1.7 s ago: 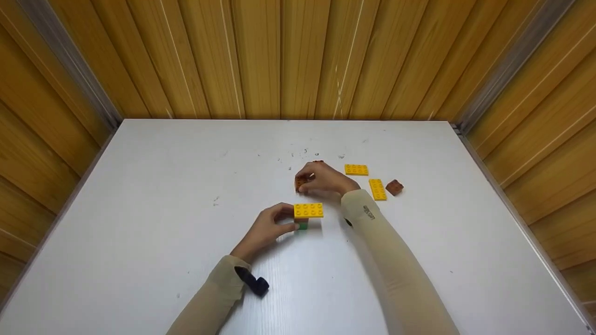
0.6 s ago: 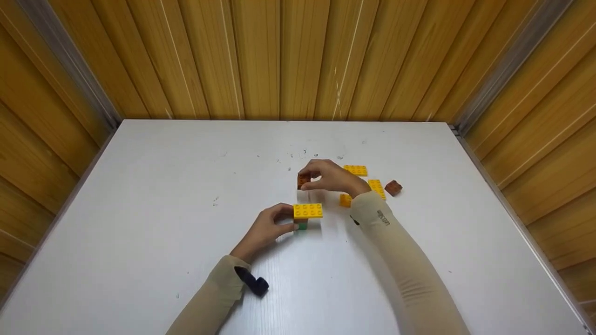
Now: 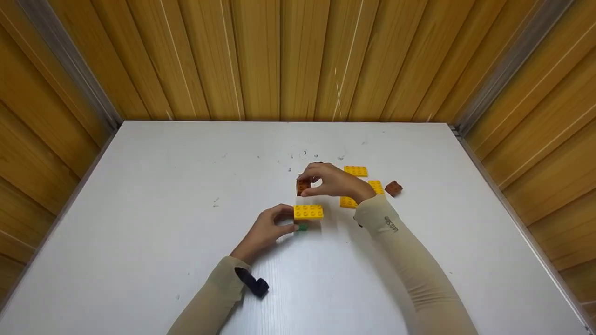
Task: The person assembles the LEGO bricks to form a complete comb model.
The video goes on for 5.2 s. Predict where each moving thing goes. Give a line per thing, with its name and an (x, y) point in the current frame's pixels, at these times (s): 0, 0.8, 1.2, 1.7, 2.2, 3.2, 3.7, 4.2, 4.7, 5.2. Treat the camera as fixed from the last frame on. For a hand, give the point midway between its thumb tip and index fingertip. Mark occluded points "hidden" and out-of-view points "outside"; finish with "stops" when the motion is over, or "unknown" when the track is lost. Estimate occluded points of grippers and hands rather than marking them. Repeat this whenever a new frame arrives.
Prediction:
brown square LEGO brick: (303, 187) (301, 199) (302, 204) (301, 205) (300, 208) stops
right hand: (305, 194) (303, 206) (303, 211) stops

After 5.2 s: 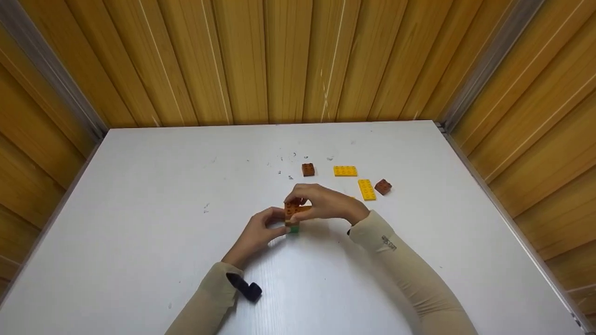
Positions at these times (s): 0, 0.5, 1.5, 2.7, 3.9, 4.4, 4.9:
yellow flat LEGO plate: hidden hidden (343, 202) (342, 201) (339, 201) (337, 197) (334, 194)
right hand: (294, 217) (294, 212) (327, 182) (343, 205) (340, 205) (338, 200) (334, 199)

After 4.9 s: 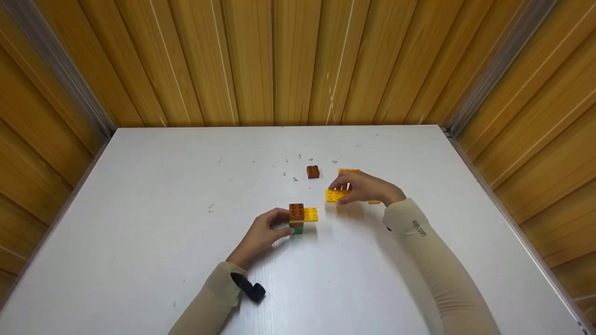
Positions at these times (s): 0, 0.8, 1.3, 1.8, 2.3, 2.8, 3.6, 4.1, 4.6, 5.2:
yellow flat LEGO plate: (339, 196) (332, 194) (323, 195) (316, 198) (309, 202) (304, 205) stops
right hand: (339, 201) (330, 200) (322, 201) (316, 204) (309, 207) (304, 209) stops

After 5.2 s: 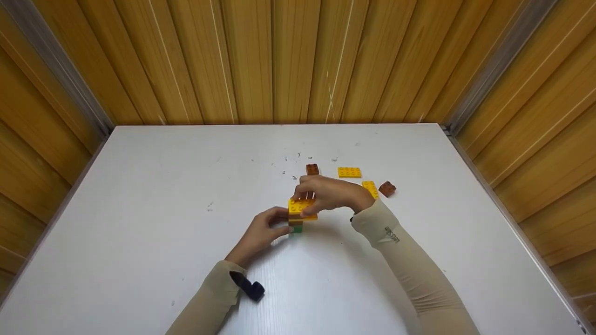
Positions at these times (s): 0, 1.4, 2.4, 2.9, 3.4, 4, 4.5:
right hand: (304, 212) (303, 212) (308, 187) (314, 178) (315, 174) (317, 173) (316, 181)

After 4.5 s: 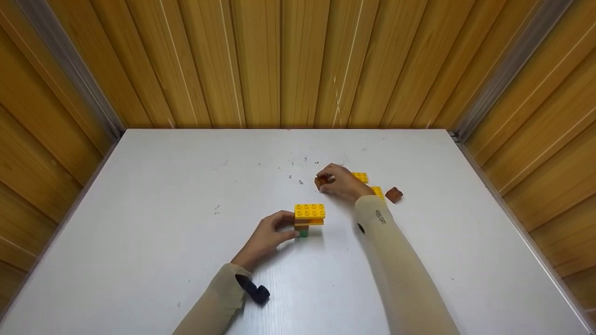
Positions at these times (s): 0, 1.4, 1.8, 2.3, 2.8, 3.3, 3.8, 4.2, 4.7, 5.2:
brown square LEGO brick: (320, 182) (325, 187) (323, 186) (321, 185) (316, 186) (310, 191) (307, 197) (304, 202) stops
right hand: (323, 186) (326, 189) (325, 189) (322, 189) (316, 193) (312, 198) (309, 205) (307, 210) stops

